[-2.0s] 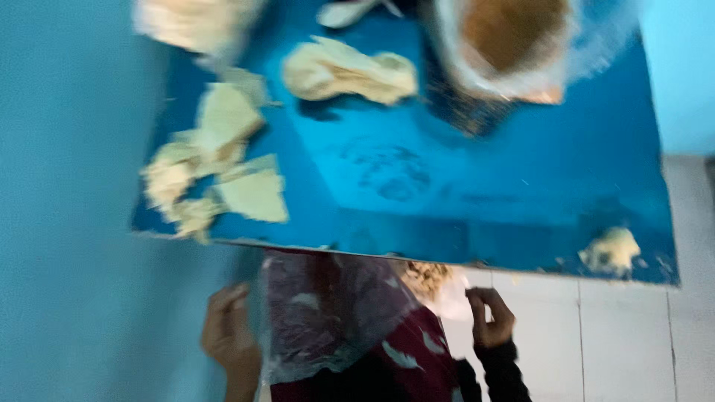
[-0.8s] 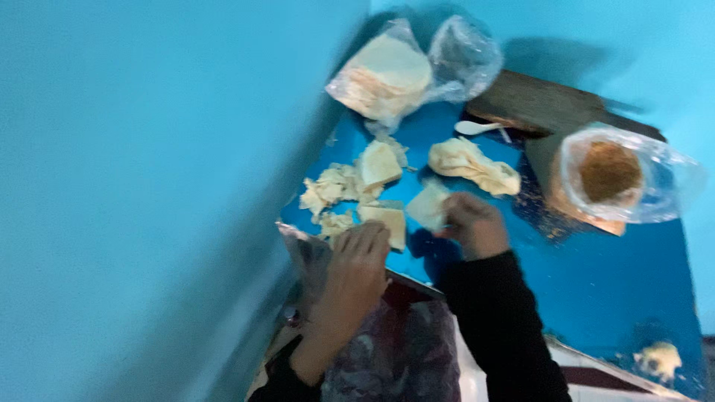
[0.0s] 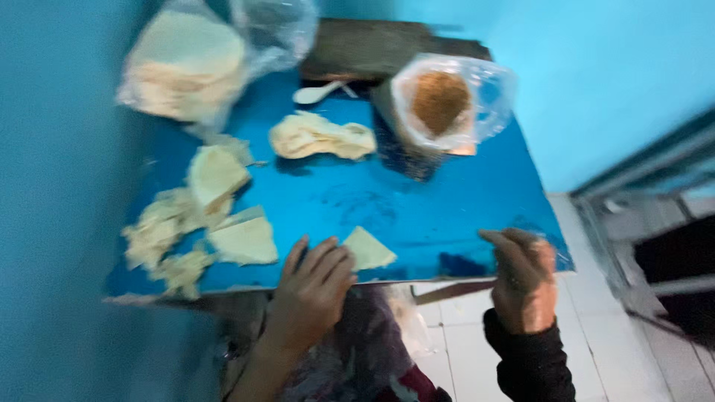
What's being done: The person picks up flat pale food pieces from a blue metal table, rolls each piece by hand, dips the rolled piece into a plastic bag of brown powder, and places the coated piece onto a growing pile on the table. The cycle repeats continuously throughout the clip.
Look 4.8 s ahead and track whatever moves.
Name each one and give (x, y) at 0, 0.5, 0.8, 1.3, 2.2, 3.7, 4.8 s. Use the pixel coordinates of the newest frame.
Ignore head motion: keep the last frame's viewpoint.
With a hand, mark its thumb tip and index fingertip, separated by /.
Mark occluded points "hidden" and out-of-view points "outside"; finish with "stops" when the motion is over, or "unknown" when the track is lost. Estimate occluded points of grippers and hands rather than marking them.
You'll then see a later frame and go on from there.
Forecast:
thin pale triangular wrapper: (366, 250) (366, 250) (366, 250) (369, 242) (356, 235) (358, 234) (353, 240)
left hand: (352, 281)/(349, 261) (356, 288)/(357, 262) (358, 280)/(358, 257) (356, 263)/(351, 255) (346, 259)/(347, 248) (352, 262)/(351, 261) (345, 256)/(345, 259)
right hand: (499, 255)/(481, 235) (557, 284)/(529, 263) (442, 252)/(403, 234) (416, 220)/(384, 209) (370, 236)/(369, 204) (375, 219)/(372, 188) (367, 232)/(356, 200)

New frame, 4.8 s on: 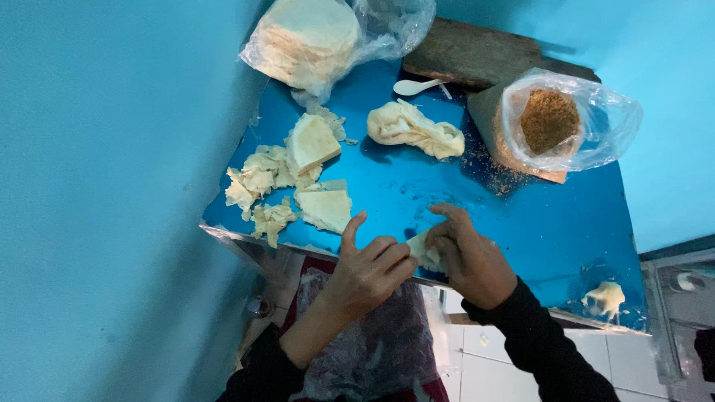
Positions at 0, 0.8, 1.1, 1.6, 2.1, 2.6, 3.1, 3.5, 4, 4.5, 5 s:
thin pale triangular wrapper: (419, 247) (419, 244) (430, 240) (430, 237) (432, 243) (429, 257) stops
thin pale ragged wrapper: (433, 259) (437, 262) (445, 257) (498, 187) (370, 218) stops
left hand: (408, 260)/(409, 263) (411, 261)/(410, 265) (412, 271)/(408, 272) (416, 259)/(417, 254) (421, 281)/(432, 276) (422, 292)/(424, 264) (415, 298)/(425, 275) (408, 286)/(417, 264) (411, 288)/(415, 269) (399, 269)/(395, 256) (409, 260)/(400, 255)
right hand: (436, 243)/(434, 209) (430, 252)/(428, 208) (445, 233)/(449, 196) (507, 182)/(526, 148) (442, 218)/(427, 177) (482, 284)/(460, 247) (635, 372)/(607, 343) (458, 254)/(425, 234) (550, 228)/(513, 211) (507, 142)/(528, 86) (492, 185)/(508, 160)

